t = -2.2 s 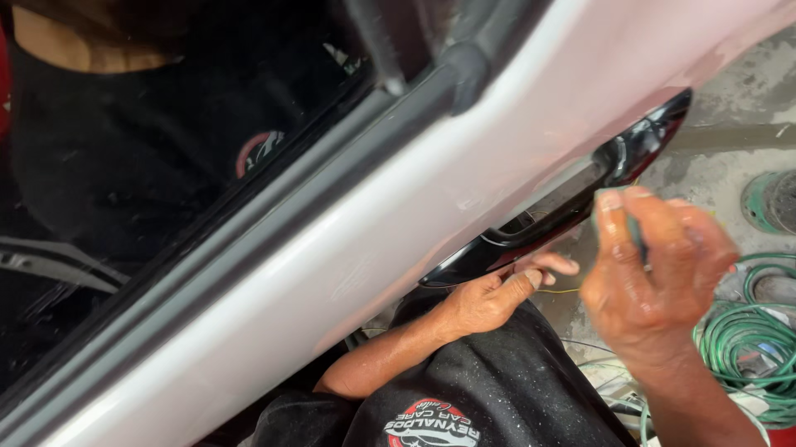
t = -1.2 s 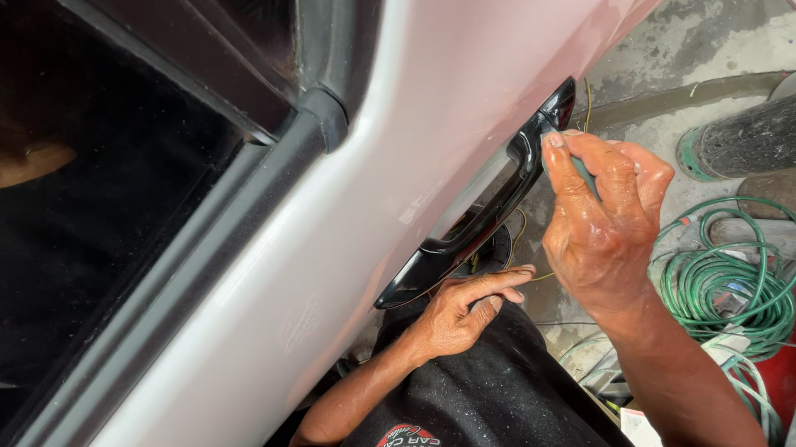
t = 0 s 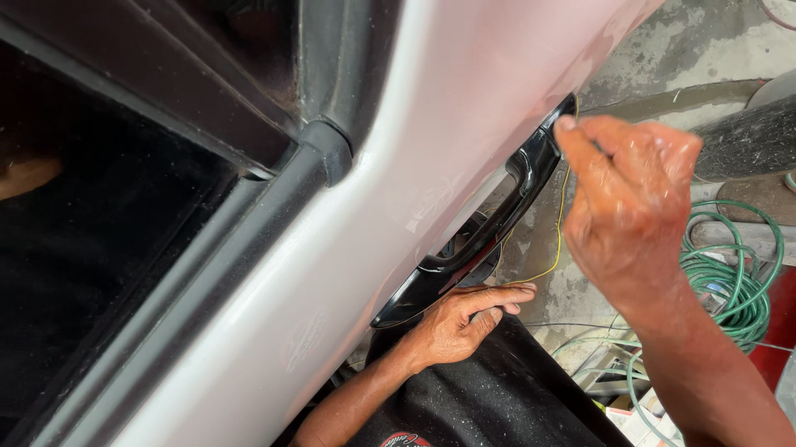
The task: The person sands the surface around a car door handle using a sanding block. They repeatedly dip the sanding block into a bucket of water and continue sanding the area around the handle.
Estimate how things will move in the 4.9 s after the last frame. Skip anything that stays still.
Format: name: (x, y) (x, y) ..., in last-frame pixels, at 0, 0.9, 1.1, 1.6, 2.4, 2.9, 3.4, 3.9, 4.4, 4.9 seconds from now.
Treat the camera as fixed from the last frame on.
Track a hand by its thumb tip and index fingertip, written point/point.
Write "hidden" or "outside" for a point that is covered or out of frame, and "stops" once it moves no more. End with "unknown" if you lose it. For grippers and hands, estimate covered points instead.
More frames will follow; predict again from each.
left hand: (495, 319)/(528, 293) (498, 318)/(533, 298) (499, 320)/(533, 302) (490, 324)/(530, 306) (495, 323)/(530, 309) (496, 324)/(531, 312) (491, 327)/(533, 315) (470, 326)/(510, 311) (475, 330)/(509, 317) (477, 330)/(516, 323)
right hand: (588, 150)/(564, 124) (599, 148)/(561, 131) (598, 150)/(563, 124) (582, 160)/(562, 128) (592, 143)/(560, 120) (584, 137)/(563, 112) (577, 160)/(562, 121) (544, 180)/(564, 129) (545, 184)/(560, 128) (542, 169)/(550, 121)

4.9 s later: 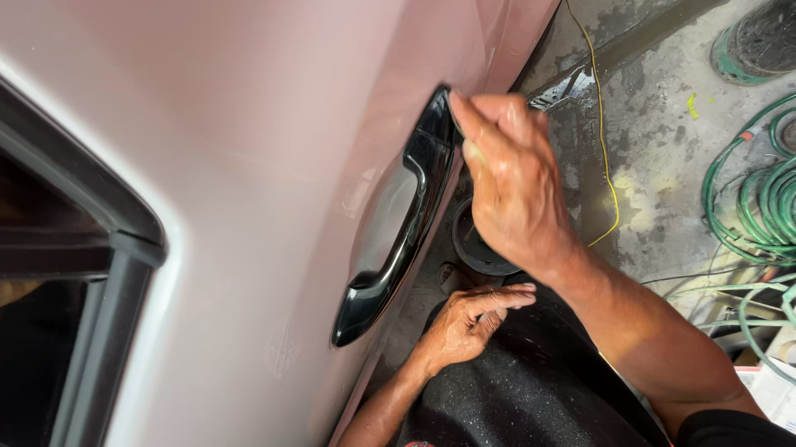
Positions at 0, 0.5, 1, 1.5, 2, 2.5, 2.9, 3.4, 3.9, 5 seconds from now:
yellow sanding block wrapped in grey sandpaper: (476, 159) (484, 144) (493, 129) (500, 144) (508, 160) (506, 158) (517, 180) (535, 199) (508, 168) (495, 165)
left hand: (494, 315)/(528, 300) (507, 315)/(535, 304) (504, 324)/(544, 304) (513, 314)/(551, 299) (519, 308)/(548, 294) (519, 305)/(551, 292) (520, 306)/(549, 293) (519, 306)/(549, 291) (518, 310)/(547, 294) (513, 314)/(541, 298)
right hand: (471, 151)/(455, 106) (461, 151)/(449, 103) (476, 135)/(456, 102) (495, 127)/(457, 111) (513, 167)/(454, 144) (523, 178)/(459, 154) (524, 191)/(475, 174) (503, 154)/(508, 143) (470, 142)/(504, 135) (460, 139)/(489, 133)

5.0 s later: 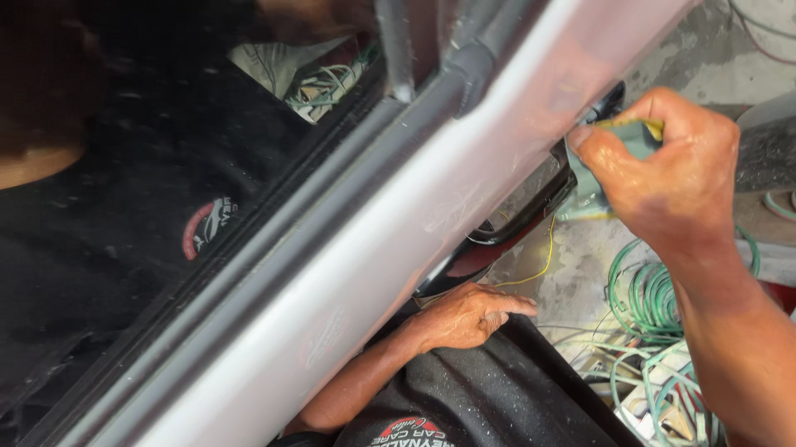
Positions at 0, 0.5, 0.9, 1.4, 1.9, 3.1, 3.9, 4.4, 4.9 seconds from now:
yellow sanding block wrapped in grey sandpaper: (601, 174) (612, 181) (597, 189) (598, 178) (618, 156) (567, 145) (632, 177) (614, 277) (619, 183)
left hand: (502, 320)/(535, 311) (502, 323)/(536, 317) (498, 328)/(530, 319) (500, 330)/(532, 320) (499, 329)/(527, 316) (472, 333)/(499, 319) (514, 331)/(537, 315) (570, 268)/(577, 252) (502, 211)/(508, 164)
right hand: (580, 138)/(608, 143) (585, 145)/(607, 151) (579, 150)/(598, 169) (582, 136)/(603, 150) (610, 116)/(629, 127) (554, 172)/(574, 130) (643, 186)/(651, 145) (595, 293)/(583, 219) (599, 178)/(590, 151)

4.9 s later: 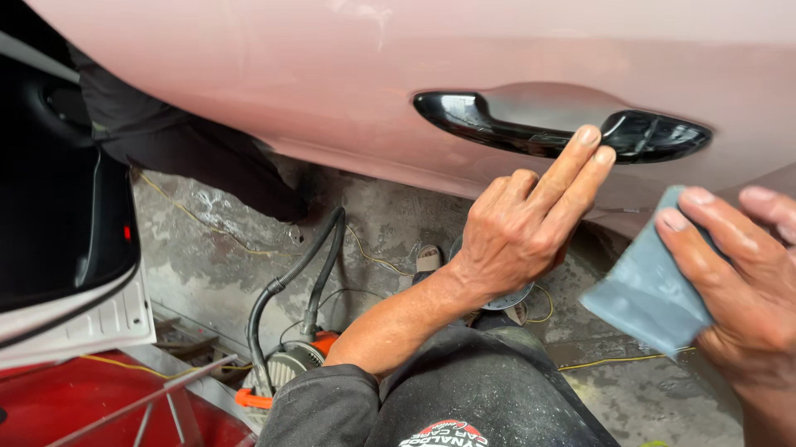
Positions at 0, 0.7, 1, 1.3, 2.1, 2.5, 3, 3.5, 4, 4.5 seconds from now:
yellow sanding block wrapped in grey sandpaper: (655, 278) (594, 223) (578, 224) (572, 223) (508, 211) (476, 199) (493, 207) (519, 231) (503, 210) (463, 194)
left hand: (556, 193)/(600, 150) (452, 172)/(470, 133) (454, 176)/(470, 134) (437, 200)/(426, 169) (442, 211)/(436, 178) (446, 212)/(439, 181) (455, 214)/(451, 184) (463, 218)/(461, 191) (458, 231)/(453, 204) (447, 233)/(442, 207)
right hand: (648, 265)/(667, 222) (629, 194)/(615, 166) (598, 216)/(588, 164) (602, 202)/(572, 156) (565, 212)/(514, 149) (523, 213)/(482, 138) (532, 207)/(488, 139) (578, 226)/(544, 167) (534, 187)/(495, 158) (514, 166)/(468, 133)

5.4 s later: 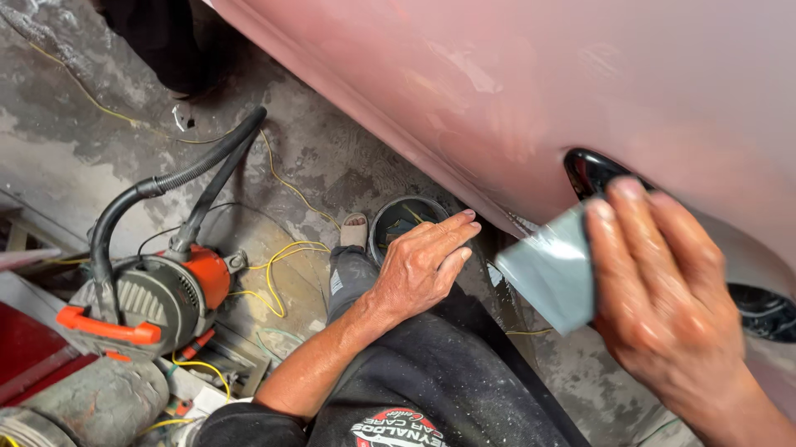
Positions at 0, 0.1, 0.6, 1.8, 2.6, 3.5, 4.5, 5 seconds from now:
yellow sanding block wrapped in grey sandpaper: (560, 266) (534, 246) (589, 283) (605, 378) (527, 287) (533, 222) (528, 216) (527, 212)
left hand: (468, 254)/(478, 228) (466, 256)/(478, 229) (470, 245)/(479, 219) (492, 230)/(542, 197) (556, 305)/(570, 261) (564, 233)/(589, 205) (571, 228)/(610, 183) (582, 234)/(620, 188)
right hand: (617, 244)/(606, 198) (601, 245)/(594, 196) (627, 250)/(616, 207) (581, 364)/(619, 310) (482, 322)/(505, 286) (487, 328)/(508, 279) (483, 326)/(498, 274) (477, 325)/(491, 271)

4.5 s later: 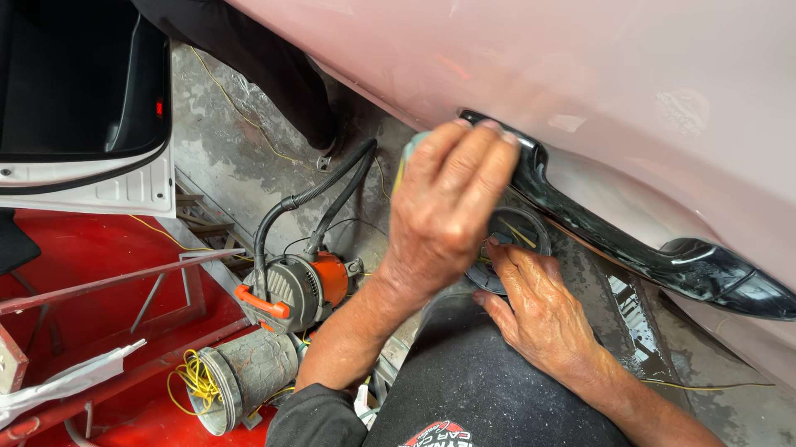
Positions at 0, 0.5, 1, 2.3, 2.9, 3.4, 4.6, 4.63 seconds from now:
yellow sanding block wrapped in grey sandpaper: (429, 168) (423, 163) (423, 168) (422, 180) (416, 180) (405, 168) (499, 237) (490, 230)
left hand: (486, 179)/(502, 129) (498, 184)/(509, 132) (499, 195)/(509, 138) (498, 199)/(504, 145) (489, 185)/(493, 133) (470, 166)/(470, 122) (557, 261)/(582, 216) (557, 258)/(579, 214)
right hand: (483, 303)/(491, 248) (478, 301)/(486, 246) (482, 303)/(486, 255) (478, 310)/(481, 272) (485, 313)/(489, 278) (483, 312)/(488, 274) (496, 312)/(497, 274) (498, 312)/(499, 275)

